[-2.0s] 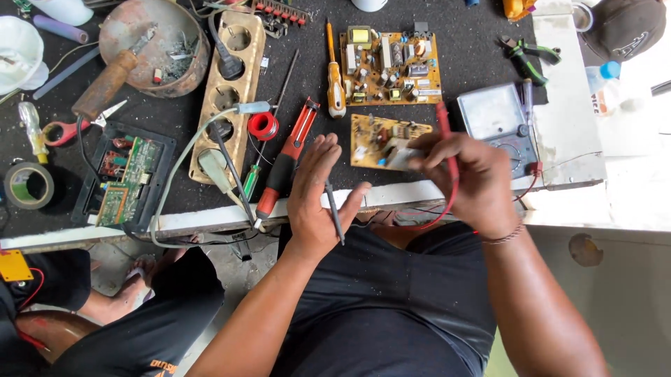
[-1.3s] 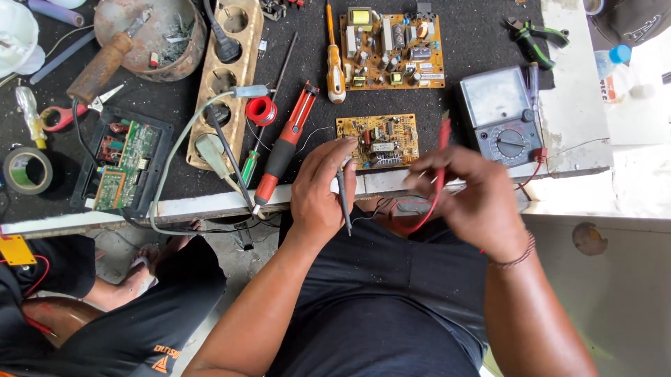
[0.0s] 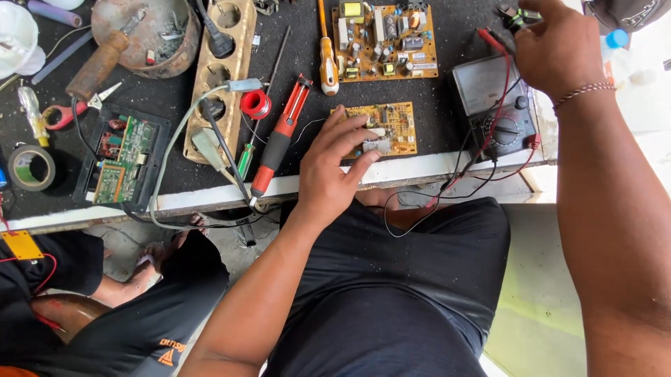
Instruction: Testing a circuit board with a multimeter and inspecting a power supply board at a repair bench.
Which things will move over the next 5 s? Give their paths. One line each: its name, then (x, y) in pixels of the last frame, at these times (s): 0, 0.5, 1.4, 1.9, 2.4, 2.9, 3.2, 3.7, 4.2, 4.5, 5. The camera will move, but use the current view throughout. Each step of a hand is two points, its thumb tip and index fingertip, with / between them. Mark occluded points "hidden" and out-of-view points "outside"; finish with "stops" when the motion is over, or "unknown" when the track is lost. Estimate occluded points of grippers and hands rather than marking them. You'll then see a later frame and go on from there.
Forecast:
small yellow circuit board with heatsink: (375, 130) (389, 121) (389, 117) (411, 138) (400, 138) (392, 106) (384, 105) stops
left hand: (376, 153)/(374, 134) (352, 136)/(366, 120) (365, 150)/(361, 124) (375, 168)/(389, 161) (366, 170)/(383, 165) (383, 154)/(320, 85) (377, 149)/(333, 85) (372, 146)/(339, 85) (379, 152)/(340, 86) (374, 148)/(339, 86) (372, 145)/(338, 83)
right hand: (535, 37)/(521, 7) (433, 127)/(462, 65) (382, 165)/(424, 96) (388, 166)/(418, 102) (462, 143)/(407, 137) (423, 125)/(409, 98) (416, 117)/(409, 89) (413, 127)/(407, 101) stops

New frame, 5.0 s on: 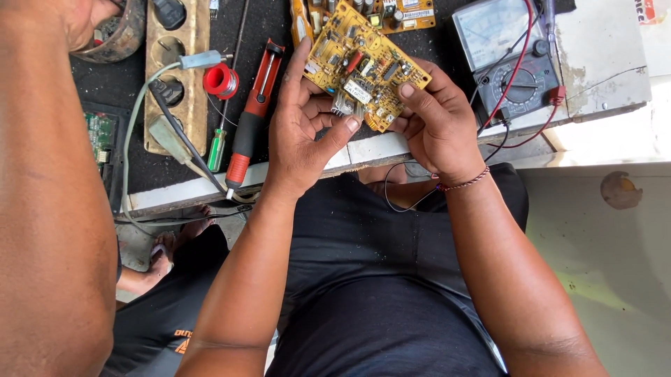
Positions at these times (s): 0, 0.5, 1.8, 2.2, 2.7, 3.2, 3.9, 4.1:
small yellow circuit board with heatsink: (366, 67) (367, 67) (363, 93) (367, 94) stops
left hand: (353, 118)/(305, 44) (354, 118)/(306, 47) (327, 92)/(321, 64) (314, 87)/(321, 65) stops
right hand: (404, 88)/(398, 62) (405, 90)/(399, 62) (400, 97)/(392, 73) (404, 95)/(394, 72) (402, 100)/(394, 68) (405, 98)/(394, 71) (405, 97)/(393, 87) (406, 97)/(393, 87)

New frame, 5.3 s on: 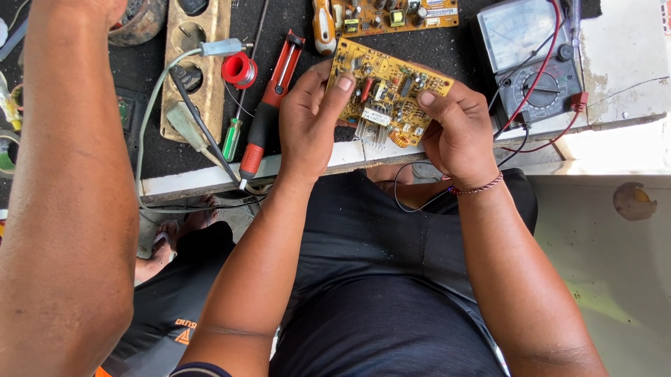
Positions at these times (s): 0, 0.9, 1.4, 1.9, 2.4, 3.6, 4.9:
left hand: (347, 82)/(353, 61) (335, 72)/(349, 74) (336, 71)/(347, 84) (330, 73)/(344, 78) (343, 83)/(351, 69) (334, 94)/(357, 71) (342, 88)/(354, 75)
right hand: (425, 95)/(413, 93) (422, 97)/(408, 79) (420, 98)/(408, 80) (420, 99)/(409, 82) (420, 100)/(409, 79) (428, 87)/(422, 69) (422, 85)/(414, 59)

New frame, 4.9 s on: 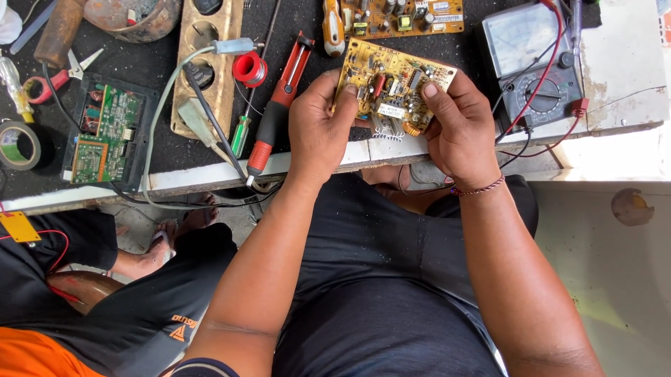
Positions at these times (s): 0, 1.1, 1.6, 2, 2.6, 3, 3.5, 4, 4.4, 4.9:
right hand: (429, 88)/(421, 63) (427, 81)/(423, 64) (426, 84)/(422, 67) (428, 84)/(423, 68) (432, 89)/(427, 76) (427, 84)/(421, 69) (422, 82)/(417, 64) (422, 82)/(417, 60) (425, 83)/(420, 61) (425, 82)/(420, 54)

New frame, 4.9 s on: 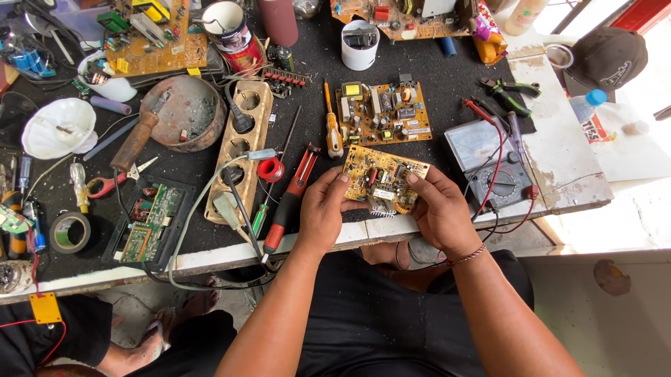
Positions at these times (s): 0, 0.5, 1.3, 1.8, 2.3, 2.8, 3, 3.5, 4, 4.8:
left hand: (344, 178)/(352, 166) (351, 181)/(360, 169) (356, 183)/(358, 166) (344, 176)/(348, 162) (343, 175)/(346, 162) (345, 177)/(347, 162) (347, 178)/(348, 162) (345, 172)/(347, 160) (338, 169)/(345, 162) (332, 170)/(341, 168)
right hand: (406, 175)/(400, 156) (401, 176)/(398, 160) (402, 186)/(403, 164) (398, 176)/(405, 139) (408, 195)/(410, 147) (419, 180)/(412, 156) (417, 177)/(411, 159) (413, 179)/(406, 160) (413, 179)/(406, 161) (413, 191)/(409, 168)

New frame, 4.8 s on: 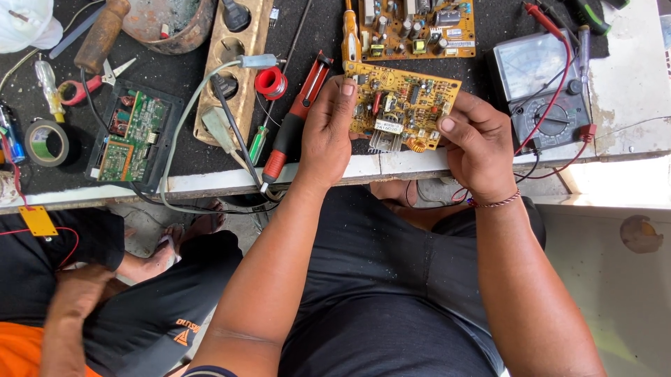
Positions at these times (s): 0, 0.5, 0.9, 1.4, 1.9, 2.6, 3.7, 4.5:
left hand: (346, 89)/(357, 88) (343, 91)/(353, 85) (347, 89)/(357, 86) (354, 94)/(366, 80) (369, 106)/(375, 80) (365, 100)/(375, 85) (352, 97)/(358, 62) (386, 127)/(373, 70)
right hand: (442, 123)/(441, 93) (441, 118)/(440, 93) (440, 117)/(440, 91) (446, 113)/(441, 88) (449, 103)/(442, 81) (447, 103)/(441, 86) (431, 127)/(448, 70) (445, 104)/(449, 65)

